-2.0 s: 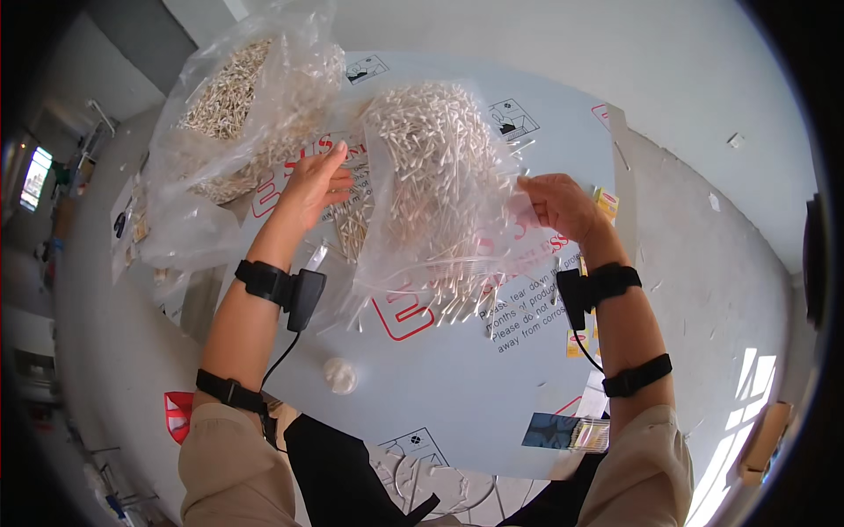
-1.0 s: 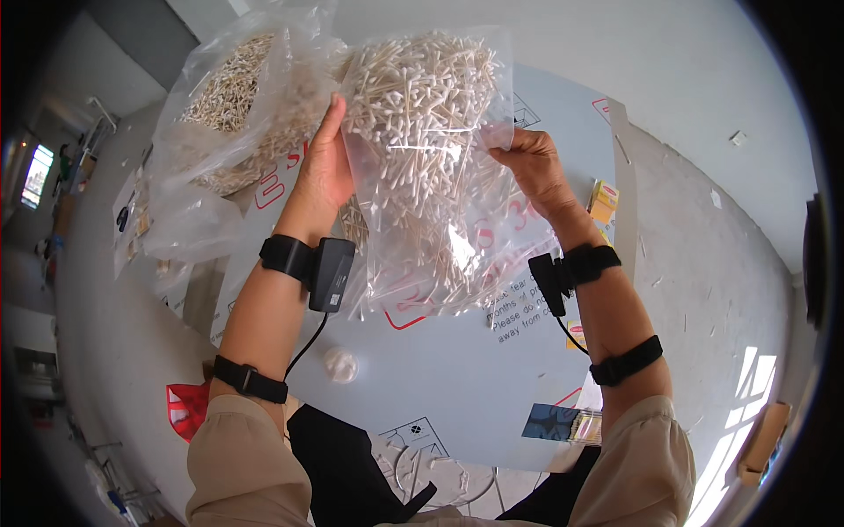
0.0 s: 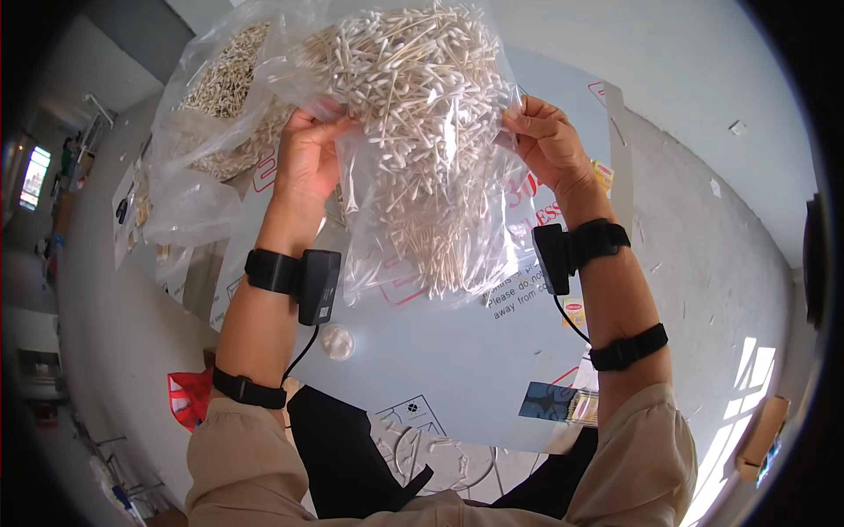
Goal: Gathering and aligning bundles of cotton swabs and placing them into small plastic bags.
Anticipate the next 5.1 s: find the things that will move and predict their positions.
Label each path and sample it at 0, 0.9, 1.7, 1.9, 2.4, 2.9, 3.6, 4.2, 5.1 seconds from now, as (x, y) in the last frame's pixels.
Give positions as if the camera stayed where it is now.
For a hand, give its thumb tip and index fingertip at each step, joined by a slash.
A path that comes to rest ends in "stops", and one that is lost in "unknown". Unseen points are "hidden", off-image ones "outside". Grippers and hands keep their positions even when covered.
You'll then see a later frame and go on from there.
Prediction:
large clear zip bag of cotton swabs: (425, 132) (420, 156) (435, 151) (418, 135) (415, 124) (416, 124) (423, 143) (408, 129) (411, 117)
heap of loose cotton swabs: hidden (440, 299) (440, 299) (452, 272) (461, 269) (450, 264) (461, 270) (442, 263) (458, 273)
left hand: (345, 121)/(334, 103) (329, 87)/(321, 83) (423, 207)/(364, 148) (421, 208)/(409, 151) (439, 225)/(416, 189) (433, 185)/(397, 156) (458, 259)/(417, 228) (420, 200)/(387, 181) (481, 356)/(424, 313)
right hand: (507, 111)/(512, 113) (496, 67)/(499, 76) (510, 218)/(522, 203) (451, 202)/(480, 165) (445, 179)/(469, 146) (436, 177)/(446, 153) (472, 238)/(484, 211) (444, 205)/(451, 180) (591, 426)/(589, 407)

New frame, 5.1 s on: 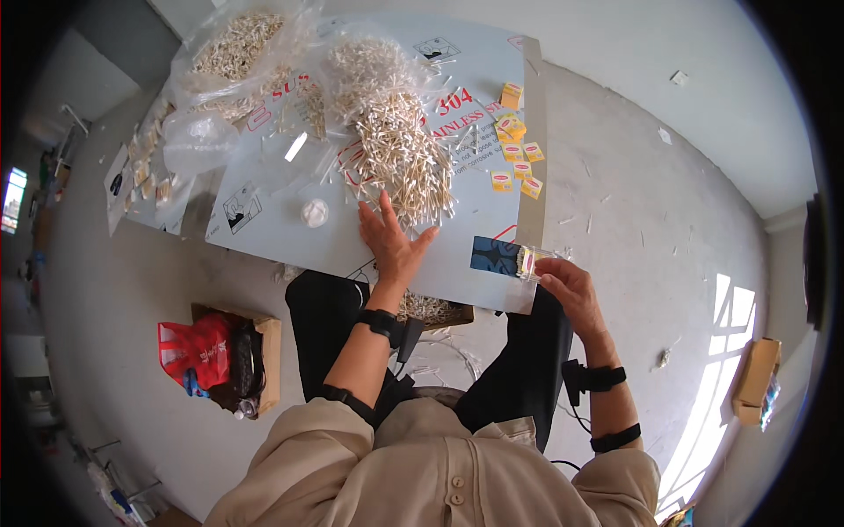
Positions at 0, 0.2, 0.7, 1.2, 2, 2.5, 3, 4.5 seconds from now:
heap of loose cotton swabs: (406, 161) (406, 150) (406, 158) (406, 156) (409, 155) (405, 141) stops
left hand: (434, 232)/(383, 193) (438, 200)/(390, 159) (397, 133)/(375, 107) (393, 147)/(386, 128) (405, 141)/(394, 123) (416, 176)/(410, 151) (406, 200)/(401, 171) (436, 249)/(435, 240)
right hand: (542, 274)/(538, 263) (474, 239)/(486, 209) (422, 168)/(433, 144) (406, 150)/(411, 127) (435, 226)/(446, 190) (423, 239)/(433, 190) (452, 274)/(465, 237) (458, 263)/(461, 254)

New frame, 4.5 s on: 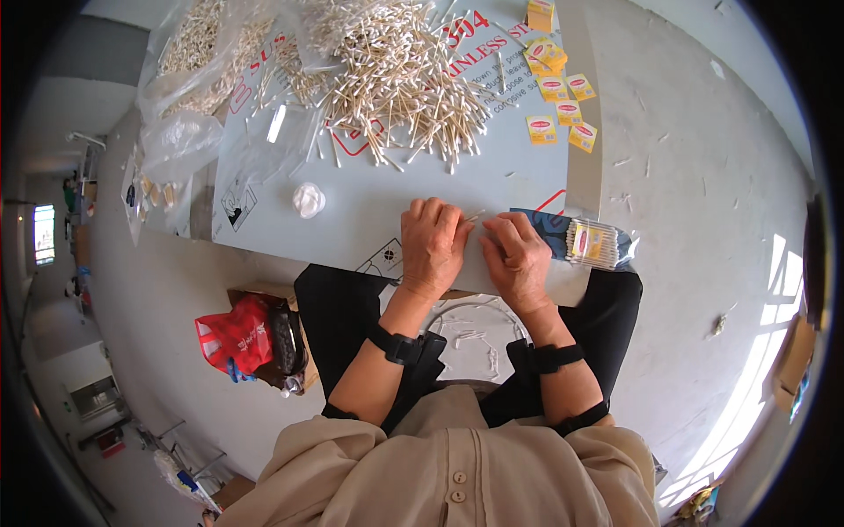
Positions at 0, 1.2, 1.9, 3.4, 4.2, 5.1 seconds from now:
small bundle of cotton swabs: (472, 217) (467, 222) (459, 226) stops
left hand: (460, 221)/(457, 212) (447, 196)/(439, 196) (431, 209)/(422, 196) (532, 310)/(527, 296) (503, 281)/(495, 261) (450, 238)/(438, 216)
right hand: (488, 240)/(491, 229) (484, 238)/(489, 224) (485, 233)/(490, 221) (514, 173)/(513, 171) (537, 174)/(532, 172) (476, 240)/(481, 213)

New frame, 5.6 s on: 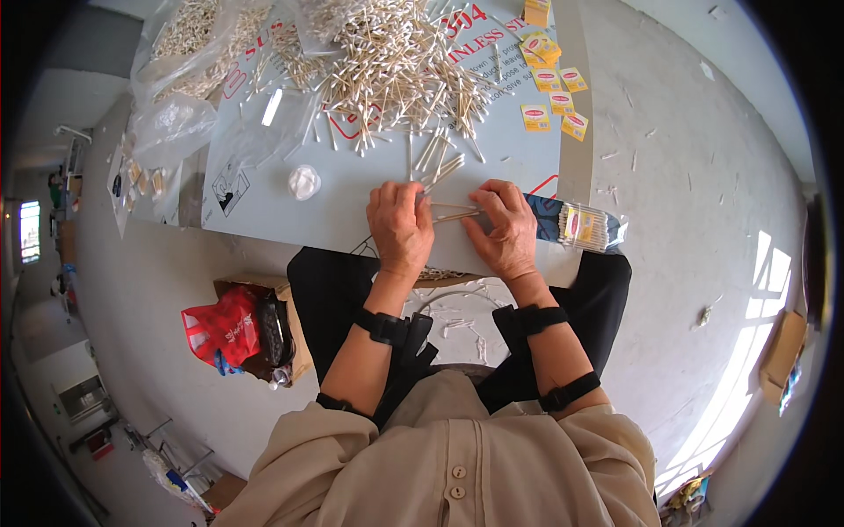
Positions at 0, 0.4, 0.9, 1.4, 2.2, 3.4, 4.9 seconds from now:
small bundle of cotton swabs: (451, 213) (453, 213) (454, 214) (454, 212) (455, 204) (456, 205) (474, 199)
left hand: (424, 204)/(420, 187) (430, 200)/(429, 190) (434, 199)/(433, 193) (432, 195)/(430, 187) (443, 197)/(440, 191) (473, 148)/(475, 150) (477, 227)/(461, 174)
right hand: (471, 222)/(478, 198) (472, 223)/(477, 205) (472, 221)/(476, 206) (468, 220)/(473, 193) (463, 216)/(465, 188) (462, 217)/(467, 191) (522, 176)/(512, 152)

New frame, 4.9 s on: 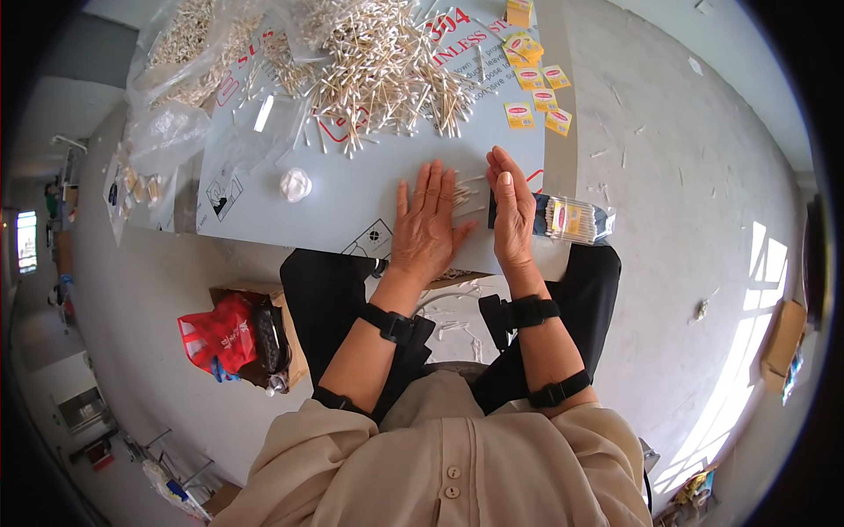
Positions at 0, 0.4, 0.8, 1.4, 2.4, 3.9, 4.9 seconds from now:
small bundle of cotton swabs: (462, 198) (475, 212) (467, 214) (469, 211) (472, 203) (469, 204) (476, 209)
left hand: (467, 226)/(449, 174) (473, 250)/(468, 193) (472, 240)/(457, 182) (474, 244)/(458, 192) (490, 227)/(455, 174) (481, 271)/(478, 213) (472, 215)/(452, 167)
right hand: (508, 173)/(498, 151) (511, 172)/(494, 153) (521, 178)/(502, 157) (524, 179)/(503, 161) (491, 176)/(480, 166) (547, 206)/(526, 182) (520, 206)/(519, 197)

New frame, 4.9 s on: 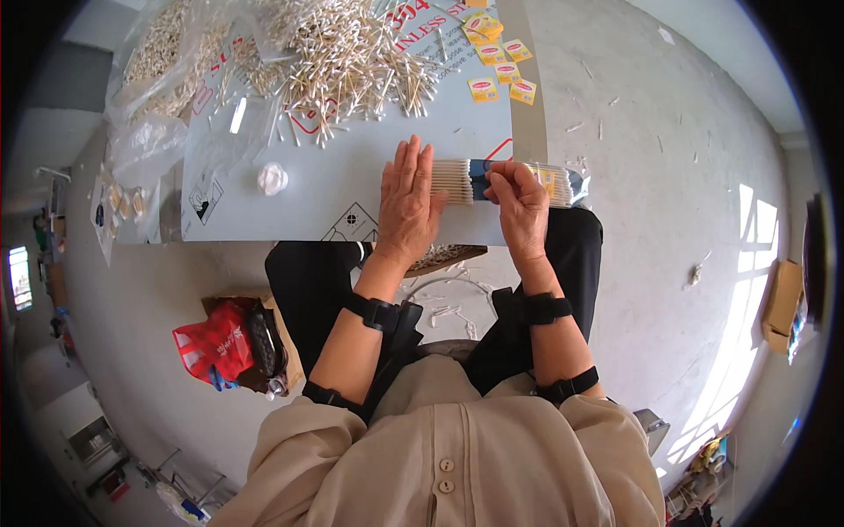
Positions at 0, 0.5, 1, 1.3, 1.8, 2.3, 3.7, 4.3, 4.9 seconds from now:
left hand: (444, 188)/(420, 144) (463, 220)/(441, 165) unknown
right hand: (492, 175)/(491, 166) (477, 205)/(478, 199) (475, 204)/(479, 196) (473, 206)/(477, 194) (473, 203)/(477, 189) (470, 199)/(475, 183) (472, 186)/(476, 175) (466, 144)/(471, 146) (479, 156)/(469, 143)

